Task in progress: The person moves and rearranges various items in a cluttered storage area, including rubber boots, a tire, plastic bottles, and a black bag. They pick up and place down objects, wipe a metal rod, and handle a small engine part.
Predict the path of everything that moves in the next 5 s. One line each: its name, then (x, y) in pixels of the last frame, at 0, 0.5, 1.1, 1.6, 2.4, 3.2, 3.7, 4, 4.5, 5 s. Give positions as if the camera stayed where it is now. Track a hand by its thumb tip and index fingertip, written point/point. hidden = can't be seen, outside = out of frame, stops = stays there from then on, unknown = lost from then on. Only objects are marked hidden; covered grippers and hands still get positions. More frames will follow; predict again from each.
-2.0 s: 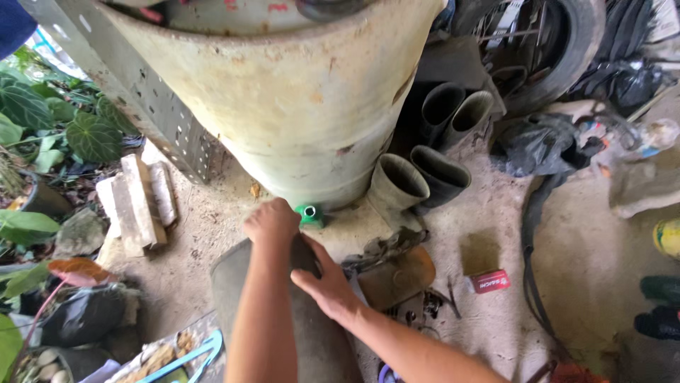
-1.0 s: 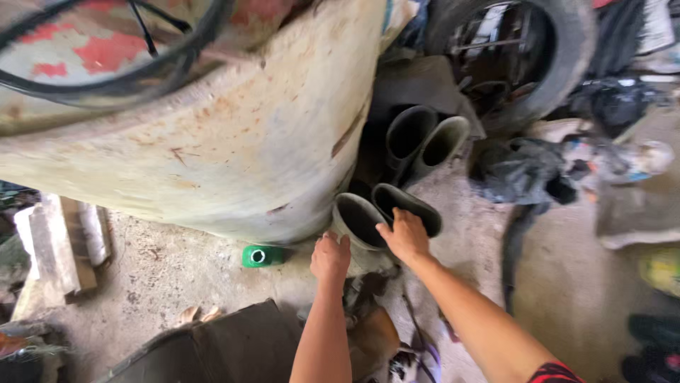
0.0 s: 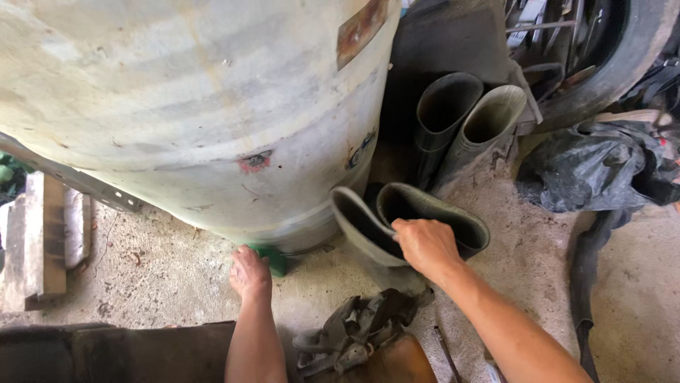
pair of dark rubber boots: (402, 232) (380, 245) (401, 235) (424, 235) (386, 236) outside outside (35, 329) (107, 299) (104, 317)
green plastic oil bottle: (270, 259) (261, 232) (355, 162) (410, 142) (252, 328) (360, 364) hidden hidden hidden (224, 294)
left hand: (267, 260)/(246, 252) (263, 243)/(220, 240) (385, 162)/(270, 125) (452, 133)/(370, 101) outside (334, 381)/(309, 358) (298, 292)/(288, 281) (233, 309)/(215, 306) (221, 311)/(207, 306) (213, 318)/(200, 310)
right hand: (400, 228)/(401, 235) (384, 239)/(386, 233) (404, 238)/(413, 233) (428, 221)/(440, 216) (398, 235)/(406, 219) unknown

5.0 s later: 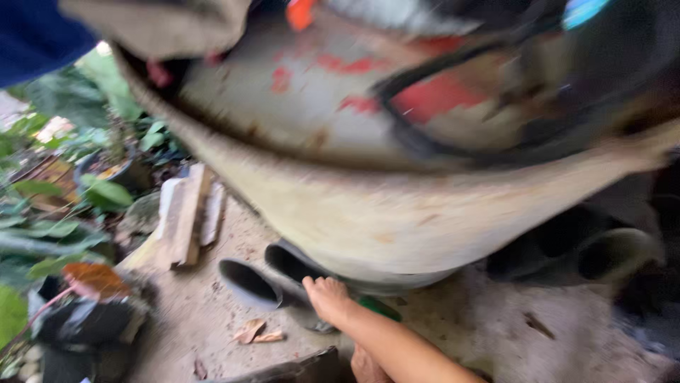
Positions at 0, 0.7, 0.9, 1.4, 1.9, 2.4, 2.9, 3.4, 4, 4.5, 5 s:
pair of dark rubber boots: (282, 282) (317, 296) stops
green plastic oil bottle: (378, 309) (553, 299) (541, 291) (524, 312) (531, 300) (515, 291) (494, 288) (482, 296) stops
pair of muddy rubber boots: (579, 250) (579, 250) (579, 250) (586, 225) (613, 292) (665, 359) (679, 344) outside outside hidden hidden
left hand: (376, 333)/(365, 319) (598, 333)/(585, 312) (585, 320)/(575, 299) (561, 340)/(541, 310) (567, 321)/(557, 304) (536, 312)/(537, 296) (513, 308)/(514, 297) (522, 328)/(521, 296) outside outside outside
right hand: (315, 298)/(309, 284) (653, 298)/(644, 279) (636, 252)/(630, 231) (608, 236)/(595, 228) (637, 297)/(631, 297) (662, 347)/(675, 355) (671, 335)/outside outside outside unknown

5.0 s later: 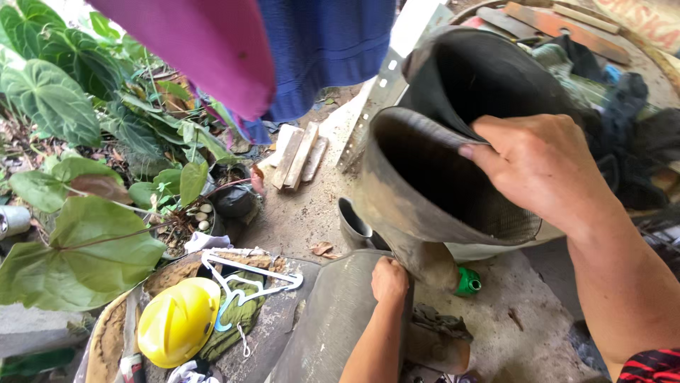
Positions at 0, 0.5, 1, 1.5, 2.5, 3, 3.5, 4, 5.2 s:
pair of muddy rubber boots: (462, 149) (275, 147) (262, 187) (282, 202) (319, 237) hidden hidden hidden hidden
dark gray foam mats: (558, 271) (558, 271) (558, 271) (558, 271) (558, 271) (558, 271) (558, 271) (558, 271) (545, 256)
left hand: (393, 260)/(393, 262) (342, 243)/(334, 238) (288, 246)/(274, 242) (279, 250)/(267, 243) (447, 254)/(442, 240) (622, 318)/(630, 303) (599, 371)/(594, 353) (576, 380)/(568, 362) (550, 268)/(514, 259)
right hand: (460, 148)/(486, 148) (310, 147)/(319, 146) (278, 198)/(282, 197) (292, 214)/(295, 214) (442, 280)/(442, 263) (578, 331)/(582, 312) (638, 381)/(648, 362) outside/(623, 382) (553, 279)/(554, 260)

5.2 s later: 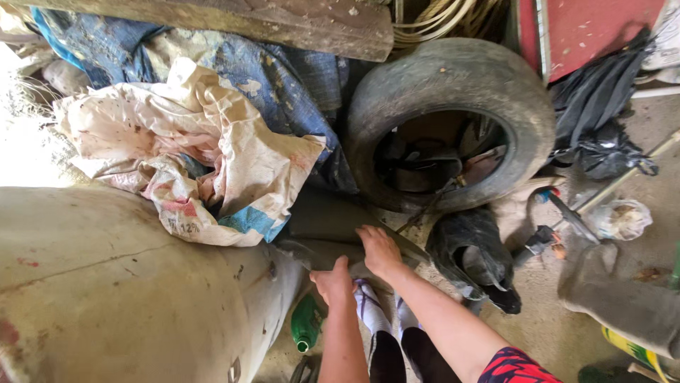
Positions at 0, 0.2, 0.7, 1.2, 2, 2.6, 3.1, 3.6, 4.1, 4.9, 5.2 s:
dark gray foam mats: (340, 236) (333, 240) (327, 250) (459, 245) (535, 150) outside outside outside stops
left hand: (346, 256)/(314, 270) (338, 273)/(308, 277) (336, 282)/(283, 262) (415, 254)/(346, 198) (627, 45)/outside outside unknown
right hand: (372, 248)/(358, 225) (361, 247)/(352, 216) (373, 269)/(361, 250) (525, 270)/(521, 237) (595, 211)/outside unknown

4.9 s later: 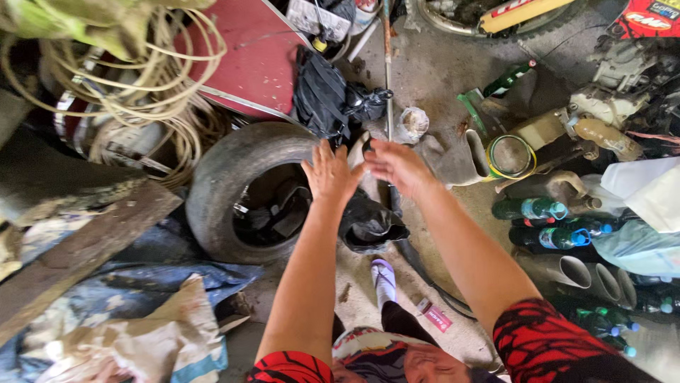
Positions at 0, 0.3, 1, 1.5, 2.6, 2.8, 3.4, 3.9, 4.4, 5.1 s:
worn car tire: (263, 194) (263, 194) (263, 194) (260, 193) (282, 225) (285, 236) (267, 245) (122, 254) outside outside
left hand: (362, 169)/(342, 148) (379, 205)/(363, 191) (242, 186)/(256, 199) (211, 202)/(238, 199) (249, 261)/(270, 238) (247, 269)/(268, 247) (212, 267)/(233, 238) outside/(30, 264) unknown
right hand: (378, 151)/(371, 145) (382, 199)/(377, 198) (284, 178)/(285, 183) (272, 160)/(273, 175) (322, 204)/(304, 214) (321, 206)/(303, 218) (305, 183)/(271, 200) (135, 182)/(97, 189) unknown

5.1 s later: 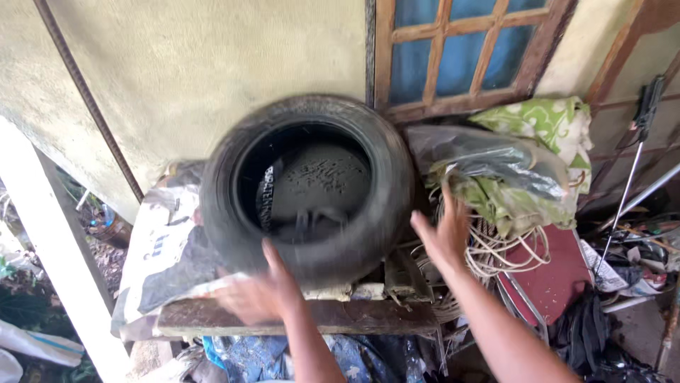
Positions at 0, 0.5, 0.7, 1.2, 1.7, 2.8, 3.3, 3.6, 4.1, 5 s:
worn car tire: (306, 189) (295, 178) (295, 178) (295, 178) (295, 178) hidden hidden hidden hidden hidden
left hand: (265, 239)/(212, 268) (281, 240)/(283, 253) (325, 240)/(322, 255) (482, 290)/(450, 278) outside/(507, 364) outside outside outside outside outside
right hand: (402, 213)/(439, 182) (354, 227)/(373, 218) (378, 233)/(387, 219) (520, 298)/(527, 274) outside/(613, 372) outside outside outside outside outside

